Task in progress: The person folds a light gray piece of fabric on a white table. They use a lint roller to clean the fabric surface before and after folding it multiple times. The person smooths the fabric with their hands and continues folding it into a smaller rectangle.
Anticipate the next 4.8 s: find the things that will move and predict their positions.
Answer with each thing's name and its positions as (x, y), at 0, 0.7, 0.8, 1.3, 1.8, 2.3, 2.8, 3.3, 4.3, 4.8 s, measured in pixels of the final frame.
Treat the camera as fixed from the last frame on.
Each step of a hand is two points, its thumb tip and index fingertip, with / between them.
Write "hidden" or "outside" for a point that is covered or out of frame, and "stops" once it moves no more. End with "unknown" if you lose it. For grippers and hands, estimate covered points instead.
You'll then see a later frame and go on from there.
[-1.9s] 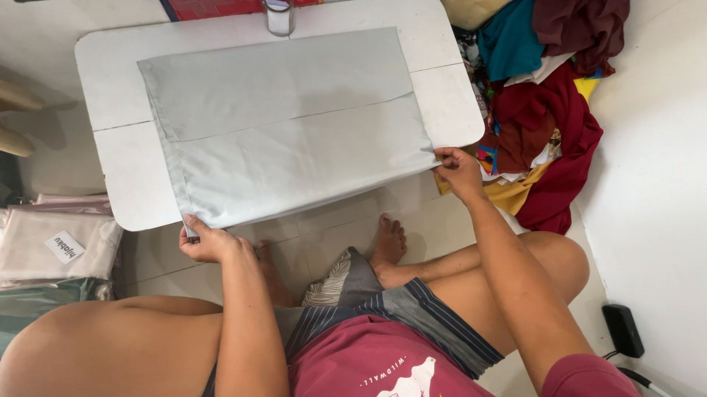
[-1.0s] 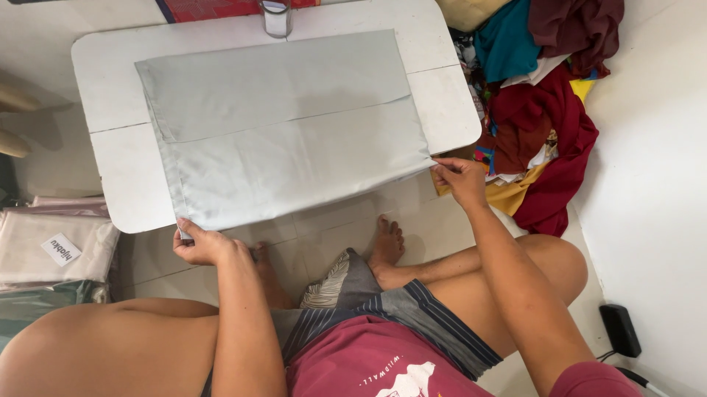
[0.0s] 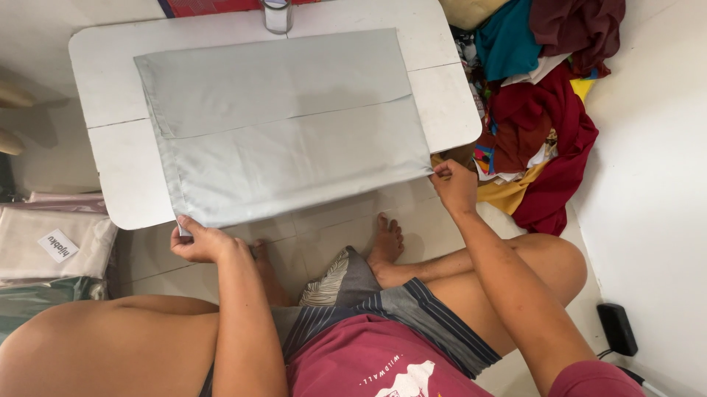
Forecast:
blue-handled lint roller: hidden hidden hidden hidden hidden outside outside (326, 71) (425, 91) (406, 52)
left hand: (179, 213)/(176, 229) (417, 144)/(426, 126) (422, 146)/(425, 127) (427, 149)/(431, 127) (426, 150)/(429, 128) (396, 164)/(409, 131) (225, 143)/(231, 117) (196, 150)/(197, 135) (180, 150)/(180, 124) (171, 142)/(180, 124)
right hand: (434, 178)/(436, 174) (431, 181)/(432, 178) (436, 173)/(429, 179) (438, 176)/(435, 179) (437, 187)/(440, 188) (445, 129)/(462, 121) outside (346, 55)/(337, 36) (447, 85)/(435, 69) (421, 65)/(422, 50)

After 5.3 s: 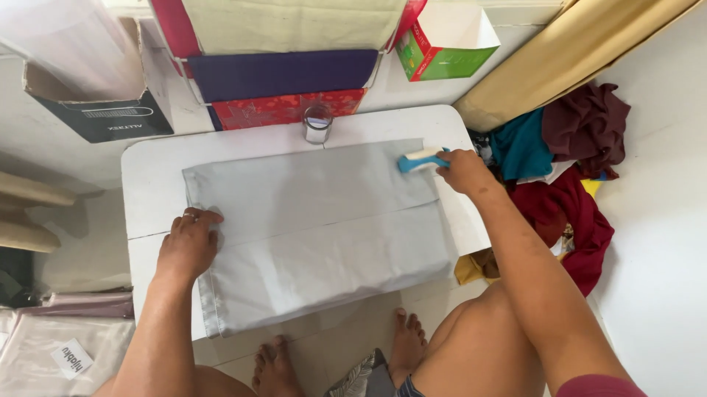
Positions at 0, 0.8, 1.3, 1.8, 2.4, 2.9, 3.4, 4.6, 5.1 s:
blue-handled lint roller: (424, 161) (423, 187) (351, 194) (239, 215) (275, 176) (225, 190) (325, 170) (418, 165) (416, 155)
left hand: (208, 238)/(218, 223) (205, 245)/(211, 227) (194, 241)/(205, 223) (170, 220)/(184, 199) (173, 224)/(182, 198) (179, 222)/(183, 190) (202, 228)/(215, 206) (208, 234)/(220, 206) (219, 225)/(221, 191)
right hand: (443, 171)/(440, 159) (448, 189)/(430, 179) (372, 196)/(353, 189) (247, 215)/(227, 213) (277, 173)/(257, 171) (238, 181)/(219, 180) (347, 168)/(326, 158) (432, 177)/(430, 165) (415, 184)/(434, 155)

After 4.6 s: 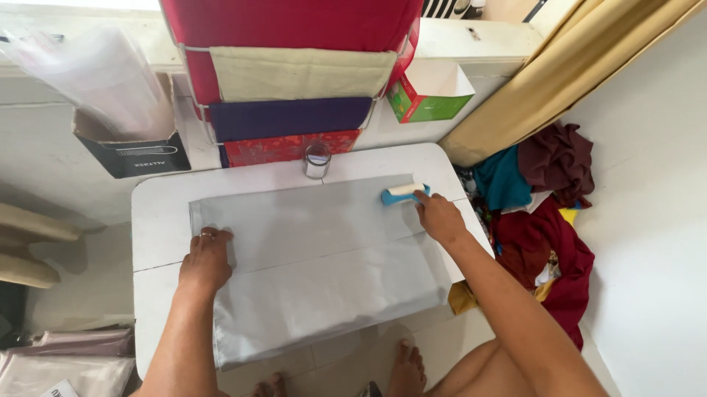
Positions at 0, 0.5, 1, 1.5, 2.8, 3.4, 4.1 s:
blue-handled lint roller: (407, 195) (403, 185) (394, 174) (396, 179) (395, 178) (421, 253) (432, 268)
left hand: (216, 265)/(226, 238) (226, 255)/(228, 224) (245, 261)/(228, 223) (241, 257)/(236, 221) (244, 260)/(229, 224) (245, 275)/(242, 233) (242, 296)/(232, 246)
right hand: (420, 205)/(417, 194) (404, 212)/(419, 185) (394, 205)/(410, 172) (407, 194)/(405, 180) (401, 196)/(413, 191) (438, 264)/(439, 257) (449, 276)/(450, 268)

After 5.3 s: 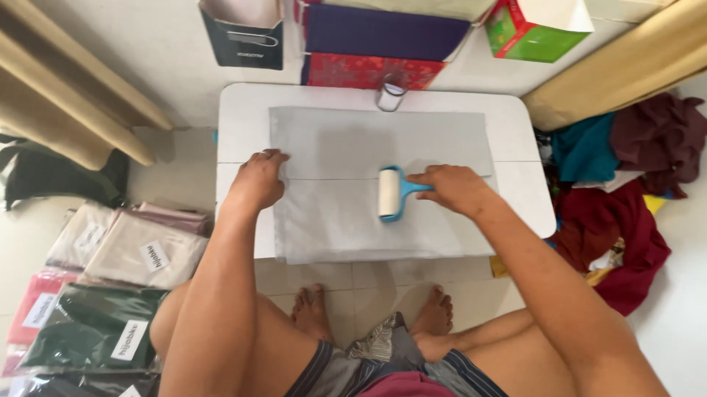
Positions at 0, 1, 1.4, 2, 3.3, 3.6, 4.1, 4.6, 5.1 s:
blue-handled lint roller: (398, 192) (319, 196) (472, 203) (408, 213) (526, 226) (463, 227) (314, 231) (442, 190) (625, 3)
left hand: (275, 184)/(285, 158) (278, 201)/(285, 168) (284, 213)/(287, 169) (276, 191)/(286, 170) (289, 215)/(292, 166) (288, 207)/(289, 167) (272, 198)/(290, 177) (288, 208)/(291, 176) (305, 187)/(300, 159)
right hand: (422, 195)/(409, 181) (348, 202)/(333, 183) (497, 213)/(485, 194) (435, 217)/(420, 203) (549, 232)/(537, 215) (487, 231)/(473, 217) (340, 234)/(325, 217) (463, 207)/(458, 179) (612, 40)/(634, 13)

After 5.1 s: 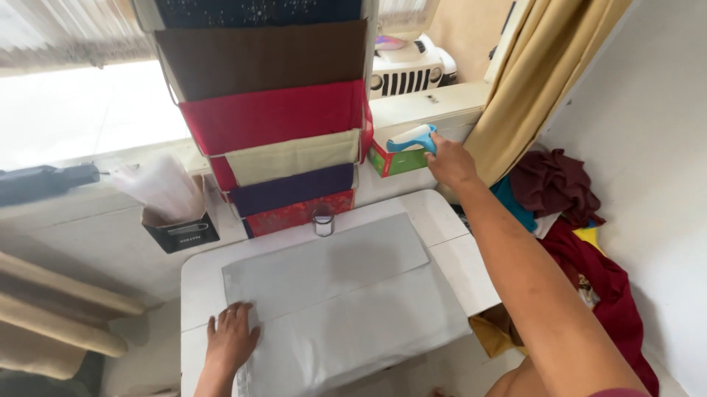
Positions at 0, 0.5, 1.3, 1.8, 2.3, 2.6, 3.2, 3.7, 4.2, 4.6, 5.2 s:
light gray fabric: (342, 303) (342, 303) (342, 303) (342, 303) (331, 301) (330, 294) (335, 296) (337, 294) (337, 296) (340, 311) (341, 303)
blue-handled lint roller: (413, 139) (407, 138) (406, 153) stops
left hand: (256, 330)/(246, 306) (264, 329)/(254, 303) (263, 320)/(256, 297) (297, 372)/(293, 343) outside/(282, 374) (260, 392)/(268, 380) (248, 378)/(254, 359) (259, 396)/(257, 374) (254, 393)/(249, 386) outside (231, 332)/(230, 326)
right hand: (430, 154)/(436, 135) (420, 151)/(429, 132) (391, 233)/(393, 215) (400, 323)/(398, 293) (442, 327)/(430, 321) (453, 312)/(444, 307) (444, 299)/(437, 294) (442, 300)/(439, 298) (451, 302)/(448, 299) (471, 330)/(467, 328) (440, 257)/(436, 252)

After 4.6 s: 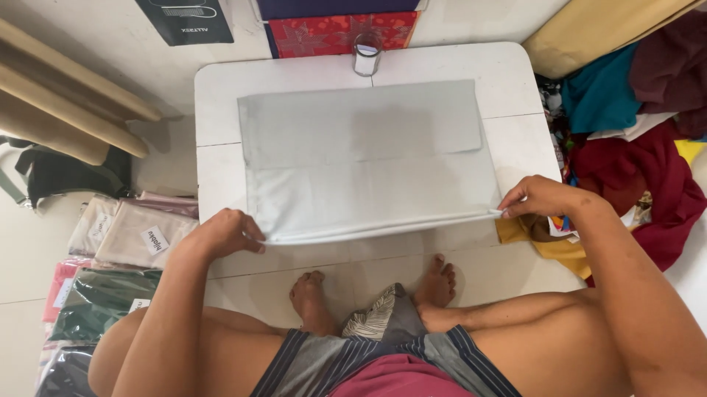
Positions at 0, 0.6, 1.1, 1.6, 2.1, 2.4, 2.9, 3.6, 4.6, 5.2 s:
light gray fabric: (368, 163) (370, 154) (362, 148) (359, 149) stops
blue-handled lint roller: outside outside outside outside outside outside outside (376, 81) (463, 101) (381, 128)
left hand: (256, 253)/(256, 242) (244, 155)/(243, 149) (240, 117)/(243, 117) (239, 114)/(238, 117) (285, 135)/(276, 115) (291, 143)/(276, 114) (303, 143)/(287, 108) (269, 158)/(269, 131) (270, 162)/(267, 124) (269, 164)/(268, 122)
right hand: (509, 217)/(505, 213) (508, 127)/(505, 120) (483, 100)/(480, 95) (469, 89)/(465, 87) (415, 111)/(422, 84) (409, 124)/(419, 84) outside (409, 80)/(397, 57) (497, 98)/(473, 88) (416, 125)/(395, 115)

